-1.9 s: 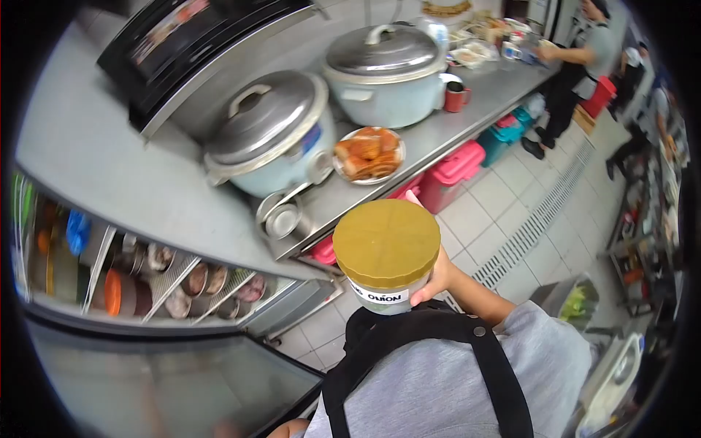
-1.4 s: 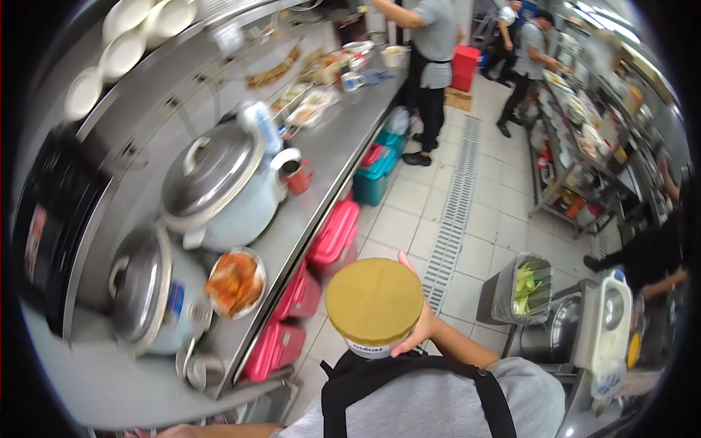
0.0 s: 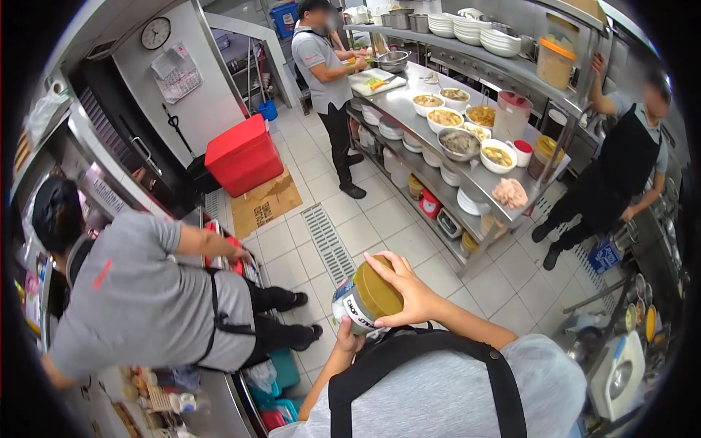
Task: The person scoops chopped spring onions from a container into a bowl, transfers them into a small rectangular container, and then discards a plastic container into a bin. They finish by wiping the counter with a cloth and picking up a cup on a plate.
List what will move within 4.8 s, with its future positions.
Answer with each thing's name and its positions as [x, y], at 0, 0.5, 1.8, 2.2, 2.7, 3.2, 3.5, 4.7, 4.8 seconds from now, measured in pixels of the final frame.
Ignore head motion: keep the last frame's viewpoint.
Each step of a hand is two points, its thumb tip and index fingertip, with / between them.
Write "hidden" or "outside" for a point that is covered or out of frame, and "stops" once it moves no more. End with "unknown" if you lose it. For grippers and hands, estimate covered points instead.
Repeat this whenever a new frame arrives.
clear round tub of chopped spring onions: [357, 306] [348, 157] [377, 83] [387, 93] [384, 87] stops
mustard-yellow round lid: [379, 288] [356, 145] [383, 74] [392, 85] stops
left hand: [343, 315]/[356, 290] [331, 153]/[359, 156] [375, 86]/[380, 94] [387, 101]/[391, 101] [387, 96]/[390, 86] [354, 58]/[350, 52] [352, 61]/[347, 57] [366, 80]/[364, 78] [365, 80]/[364, 78]
right hand: [379, 325]/[371, 256] [358, 159]/[341, 130] [375, 79]/[378, 66] [384, 88]/[390, 78] stops

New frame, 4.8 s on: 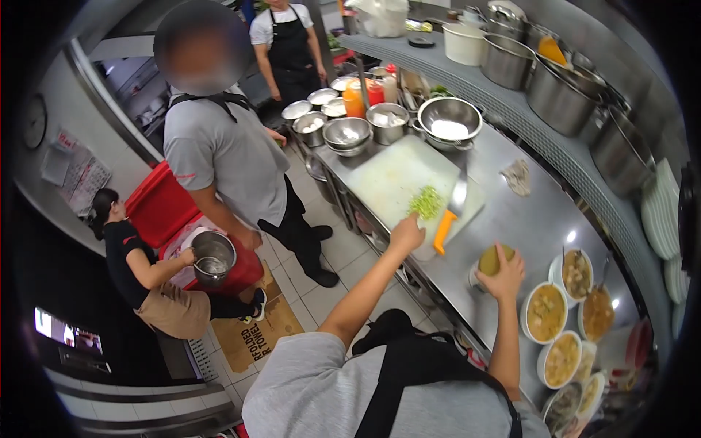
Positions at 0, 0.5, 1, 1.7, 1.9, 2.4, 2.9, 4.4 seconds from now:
clear round tub of chopped spring onions: [483, 273] [483, 272] [484, 272] [479, 278] [480, 281] [471, 286] [435, 303] [527, 295]
mustard-yellow round lid: [496, 261] [496, 260] [497, 260] [492, 261] [490, 265] [523, 256] [516, 262] [516, 262]
left hand: [423, 230]/[415, 215] [409, 223]/[410, 221] [414, 207]/[408, 201] [477, 294]/[475, 256] [485, 299]/[479, 251] [465, 314]/[460, 267] [431, 330]/[430, 286] [521, 322]/[518, 269]
right hand: [480, 275]/[498, 243] [482, 274]/[500, 244] [480, 276]/[499, 244] [476, 276]/[495, 244] [476, 283]/[494, 247] [535, 254]/[527, 236] [547, 259]/[564, 249] [562, 307]/[565, 302]

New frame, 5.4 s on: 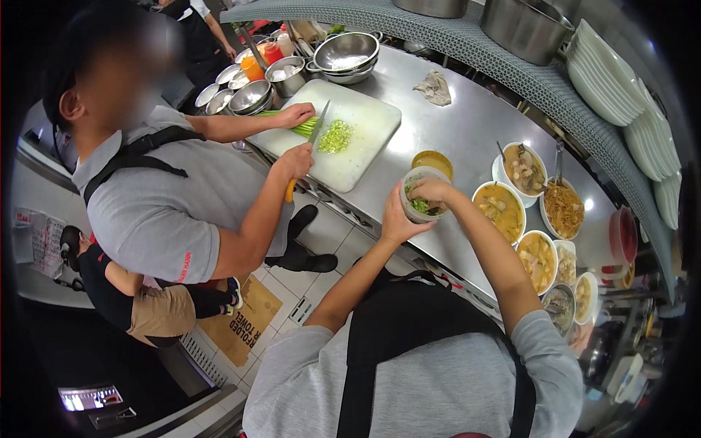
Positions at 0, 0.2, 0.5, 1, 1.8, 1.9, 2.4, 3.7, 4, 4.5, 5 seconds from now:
clear round tub of chopped spring onions: [424, 195] [430, 193] [432, 192] [432, 193] [429, 201] [430, 202] [432, 203] [433, 186] [435, 184] [440, 191] [439, 195]
left hand: [432, 221]/[401, 180] [437, 219]/[409, 176] [439, 219]/[412, 174] [436, 222]/[411, 174] [433, 227]/[411, 181] [433, 228]/[412, 182] [436, 231]/[415, 183] [440, 212]/[414, 169] [442, 210]/[415, 168] [443, 218]/[421, 171] [442, 221]/[424, 172]
right hand: [408, 196]/[405, 195] [417, 184]/[416, 184] [428, 186]/[426, 186] [418, 205]/[414, 196] [428, 201]/[423, 199] [427, 202]/[423, 200] [431, 202]/[428, 200] [436, 168]/[428, 172] [445, 158]/[433, 166] [438, 191]/[435, 189] [442, 191]/[434, 181]

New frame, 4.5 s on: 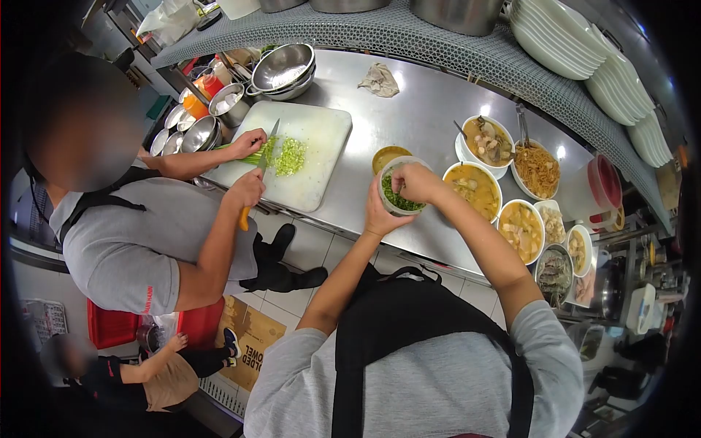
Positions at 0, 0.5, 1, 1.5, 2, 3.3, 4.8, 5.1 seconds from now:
clear round tub of chopped spring onions: [405, 187] [406, 192] [403, 204] [401, 203] [403, 202] [471, 288] outside outside
left hand: [415, 214]/[381, 173] [414, 217]/[384, 174] [413, 230]/[381, 190] [397, 238]/[371, 202] [392, 259]/[383, 242] [436, 224]/[438, 218] outside outside
right hand: [403, 189]/[400, 188] [406, 189]/[397, 180] [411, 203]/[401, 198] [412, 208]/[408, 197] [419, 211]/[428, 209] [484, 310]/[481, 298] outside outside

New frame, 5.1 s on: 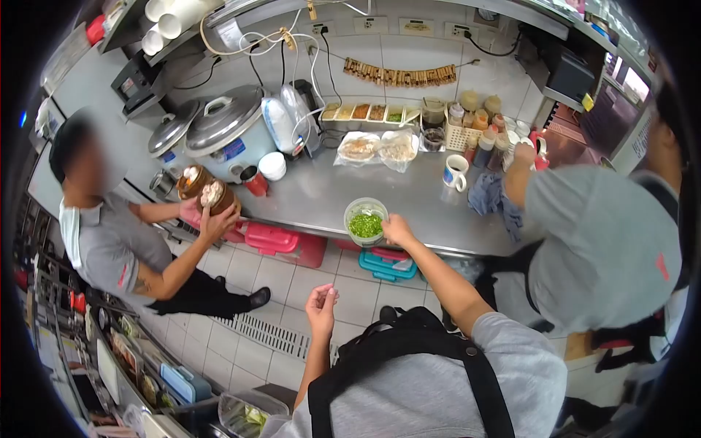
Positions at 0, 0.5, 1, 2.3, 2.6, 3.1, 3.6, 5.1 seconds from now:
clear round tub of chopped spring onions: [366, 221] [344, 193] stops
small white rectangular container of spring onions: [394, 114] [394, 114] [396, 110] [407, 187] stops
left hand: [332, 290]/[332, 286] [303, 210]/[304, 210] [281, 182]/[283, 184] [312, 183]/[314, 184] [312, 187]/[313, 187] [342, 164]/[341, 157] [411, 187]/[403, 185] [489, 404]/[486, 397]
right hand: [382, 221]/[385, 225] [380, 121]/[382, 121] [395, 119]/[396, 119] [396, 210]/[394, 202] [397, 210]/[396, 202] [405, 211]/[411, 199] [430, 371]/[434, 372] unknown

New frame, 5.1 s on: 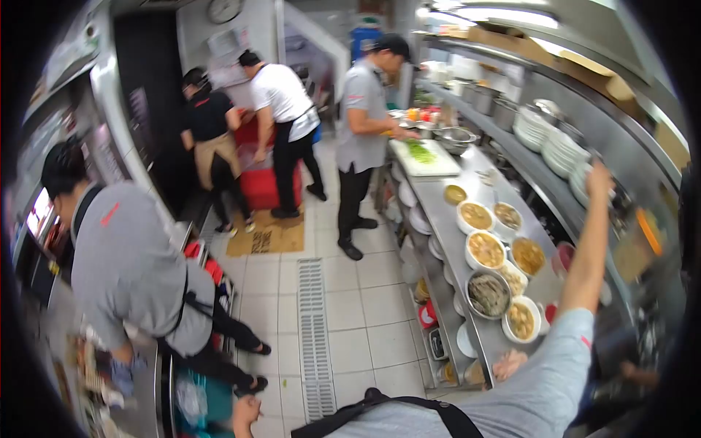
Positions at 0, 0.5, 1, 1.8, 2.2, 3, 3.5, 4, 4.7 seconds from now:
white square bowl: [586, 181] [521, 221] [373, 287] hidden hidden hidden hidden hidden hidden
left hand: [259, 401]/[256, 403] [272, 408]/[269, 410] outside unknown
right hand: [591, 175]/[595, 167] [593, 161]/[598, 158] [414, 286]/[407, 276] outside outside outside outside outside outside

